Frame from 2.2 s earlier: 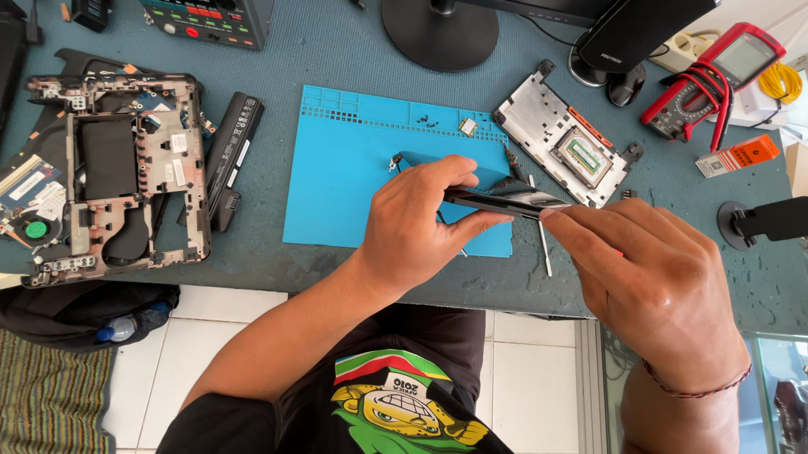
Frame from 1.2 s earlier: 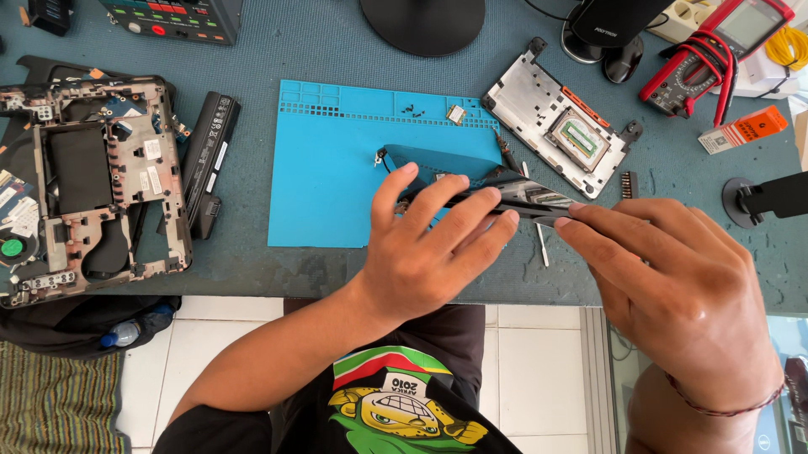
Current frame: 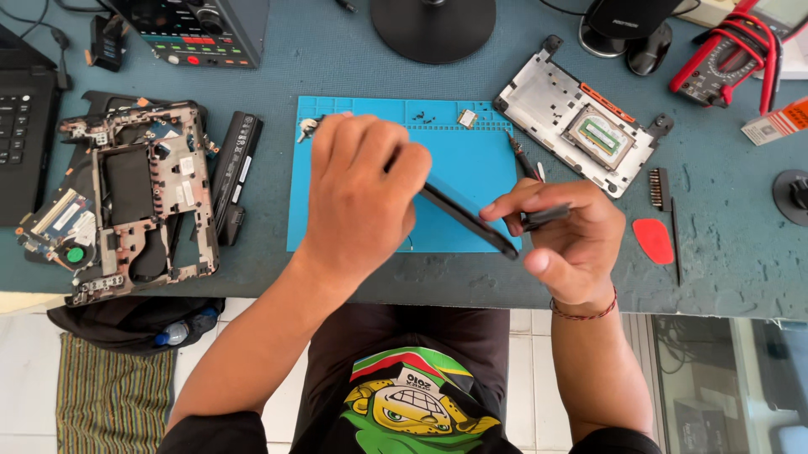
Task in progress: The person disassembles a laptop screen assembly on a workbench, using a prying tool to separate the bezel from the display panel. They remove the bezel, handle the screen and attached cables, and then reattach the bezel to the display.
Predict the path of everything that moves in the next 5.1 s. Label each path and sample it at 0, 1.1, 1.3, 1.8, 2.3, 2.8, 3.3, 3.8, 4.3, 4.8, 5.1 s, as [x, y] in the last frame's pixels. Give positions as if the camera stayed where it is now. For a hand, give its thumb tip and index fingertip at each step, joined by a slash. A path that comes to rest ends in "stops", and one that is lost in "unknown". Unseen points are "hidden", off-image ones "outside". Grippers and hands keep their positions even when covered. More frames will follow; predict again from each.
black laptop screen assembly: [407, 179] [451, 155] [452, 158] [461, 160] [455, 160] [435, 179] [459, 205] [458, 215] [454, 209] [452, 200] [450, 198]
black-handled metal prying tool: [545, 214] [598, 234] [605, 245] [590, 237] [572, 227] [632, 240] [642, 286] [627, 293] [612, 300] [587, 278] [573, 265]
left hand: [373, 163]/[403, 176] [551, 221]/[542, 209] [553, 221]/[546, 213] [564, 223]/[555, 217] [563, 231]/[539, 202] [515, 216]/[499, 195] [544, 242]/[544, 242] [527, 262]/[518, 277] [525, 250]/[517, 256] [464, 219]/[482, 221] [463, 224]/[480, 222]
right hand: [533, 257]/[532, 209] [592, 244]/[605, 236] [585, 239]/[584, 231] [592, 237]/[577, 225] [597, 236]/[579, 220] [631, 223]/[571, 219] [649, 294]/[599, 268] [590, 296]/[590, 298] [571, 278]/[564, 267] [588, 274]/[568, 255] [572, 270]/[560, 258]

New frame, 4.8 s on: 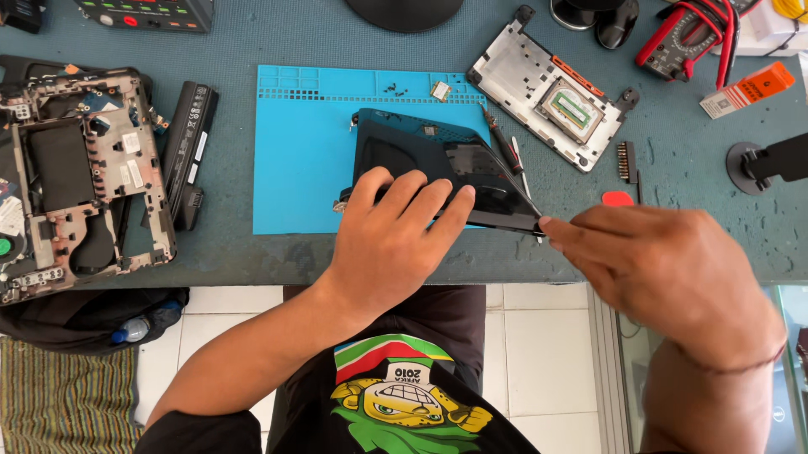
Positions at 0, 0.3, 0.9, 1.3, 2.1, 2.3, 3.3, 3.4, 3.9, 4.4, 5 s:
black-handled metal prying tool: [569, 247] [556, 235] [567, 250] [573, 248] [587, 244] [587, 242] hidden hidden [526, 231] [518, 229] [504, 215]
left hand: [446, 191]/[464, 192] [445, 195]/[463, 193] [453, 194]/[466, 184] [444, 199]/[463, 200] [452, 195]/[466, 194] [453, 194]/[465, 193] [458, 203]/[469, 207] [458, 203]/[468, 207] [450, 206]/[456, 207] [454, 200]/[429, 186] [459, 215]/[437, 198]
right hand: [570, 244]/[550, 225] [555, 240]/[542, 229] [545, 224]/[530, 225] [547, 234]/[541, 235] [540, 234]/[538, 236] [544, 234]/[539, 237] [540, 232]/[565, 256] [542, 232]/[559, 254] [526, 232]/[522, 255] [514, 222]/[505, 219] [507, 216]/[539, 232]

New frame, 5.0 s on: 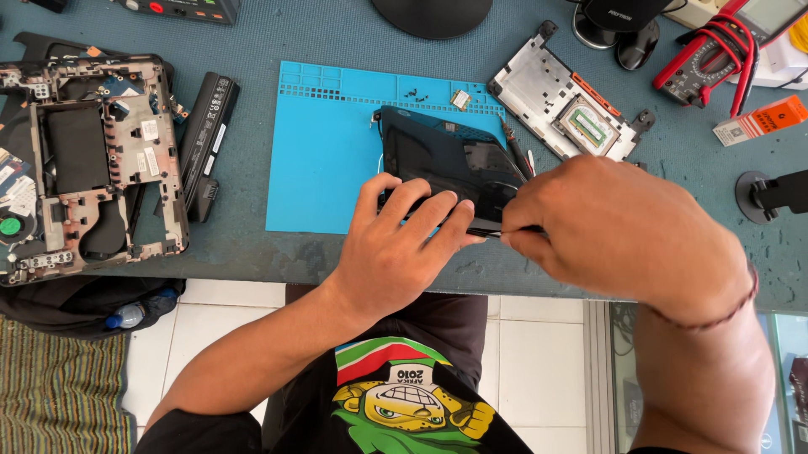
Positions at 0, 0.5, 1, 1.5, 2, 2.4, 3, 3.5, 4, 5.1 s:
black laptop screen assembly: [452, 172] [458, 170] [466, 167] [464, 171] [461, 179] [451, 177] [452, 183] [444, 182] [440, 179] [432, 176]
black-handled metal prying tool: [528, 230] [579, 243] [571, 232] [578, 227] [564, 237] [552, 246] [532, 260] [529, 218] hidden hidden
left hand: [485, 227]/[465, 208] [464, 207]/[471, 208] [482, 223]/[465, 210] [462, 212]/[470, 214] [468, 226]/[468, 222] [462, 225]/[466, 223] [461, 223]/[468, 222] [471, 240]/[459, 221] [433, 229]/[438, 226] [424, 235]/[424, 221]
right hand: [531, 231]/[562, 249] [576, 236]/[561, 248] [548, 244]/[552, 253] [551, 245]/[547, 251] [552, 245]/[554, 245] [513, 249]/[513, 242] [551, 245]/[515, 240] [501, 243]/[506, 247] [505, 236]/[508, 249] [493, 234]/[487, 261]

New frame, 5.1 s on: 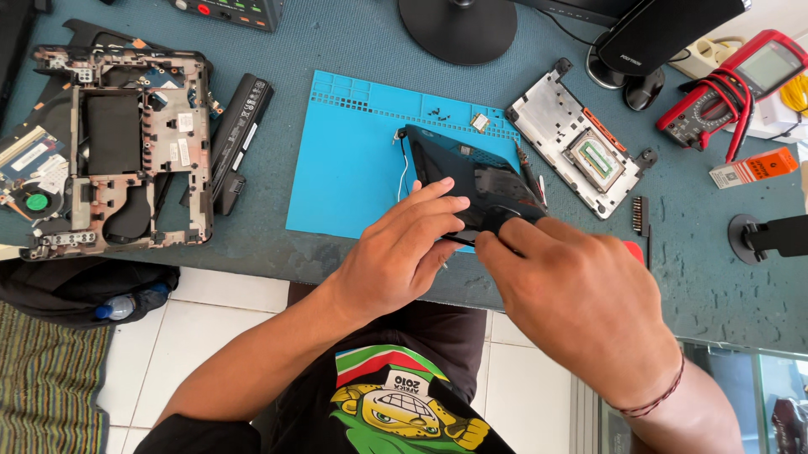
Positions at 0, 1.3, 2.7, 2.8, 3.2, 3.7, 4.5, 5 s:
black laptop screen assembly: [470, 187] [465, 189] [445, 152] [440, 164] [432, 180] [427, 188] [431, 188] [434, 187]
black-handled metal prying tool: hidden [491, 255] [498, 100] [481, 109] [453, 129] [448, 140] [619, 259] [540, 270]
left hand: [457, 241]/[458, 228] [444, 254]/[438, 247] [335, 178]/[336, 168] [338, 186]/[337, 179] [350, 208]/[339, 198] [376, 240]/[335, 201] [430, 234]/[436, 252] [460, 246]/[455, 237]
right hand: [523, 246]/[516, 270] [462, 253]/[467, 256] [485, 105]/[482, 92] [472, 116]/[467, 103] [447, 135]/[445, 130] [438, 145]/[434, 134] [602, 244]/[597, 228] [519, 252]/[521, 236]

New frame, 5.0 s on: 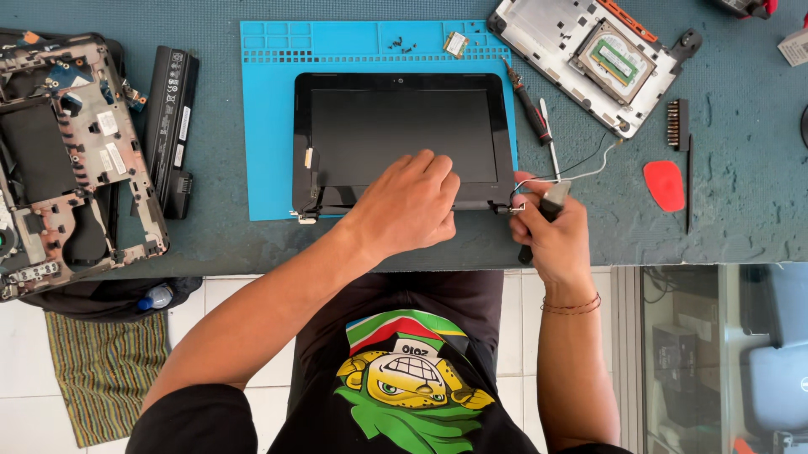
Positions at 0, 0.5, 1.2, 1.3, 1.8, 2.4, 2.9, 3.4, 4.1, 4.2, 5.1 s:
black laptop screen assembly: [403, 141] [400, 133] [401, 100] [400, 94] [394, 102] [390, 115] [395, 121] [403, 139] [393, 139] stops
black-handled metal prying tool: [544, 217] [555, 209] [577, 147] [577, 141] [561, 176] [556, 194] [532, 205] [532, 212] [478, 174] [471, 174] [460, 170]
left hand: [442, 207]/[434, 198] [448, 187]/[434, 191] [397, 106]/[399, 98] [389, 96]/[403, 96] [390, 127]/[403, 144] [391, 151]/[408, 159] [403, 165]/[414, 174] [403, 196]/[410, 211] [434, 228]/[427, 190] [432, 221]/[424, 191] [436, 220]/[428, 193]
right hand: [517, 199]/[518, 180] [522, 193]/[522, 168] [545, 119]/[546, 114] [545, 112]/[546, 110] [533, 149]/[539, 145] [522, 172]/[527, 164] [509, 186]/[527, 175] [496, 213]/[518, 179] [480, 169]/[469, 170] [471, 172]/[463, 174] [448, 176]/[453, 172]

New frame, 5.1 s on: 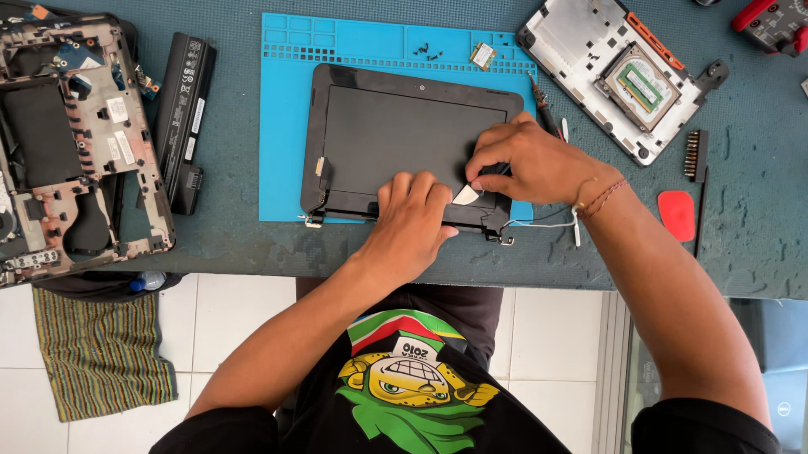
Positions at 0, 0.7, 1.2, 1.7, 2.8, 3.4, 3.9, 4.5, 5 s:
black-handled metal prying tool: [480, 185] [475, 186] [473, 187] [478, 184] [482, 206] [454, 218] [454, 212] [525, 136] [517, 139]
left hand: [449, 232]/[444, 205] [449, 234]/[445, 208] [448, 233]/[444, 207] [447, 233]/[444, 206] [432, 236]/[436, 208] [401, 227]/[402, 201] [401, 230]/[401, 194] [481, 125]/[504, 76] [475, 109]/[495, 110]
right hand: [467, 190]/[472, 186] [462, 206]/[465, 188] [465, 196]/[467, 187] [471, 190]/[474, 179] [472, 241]/[472, 196] [462, 241]/[458, 208] [455, 239]/[458, 203] [499, 151]/[527, 144] [507, 153]/[521, 149]

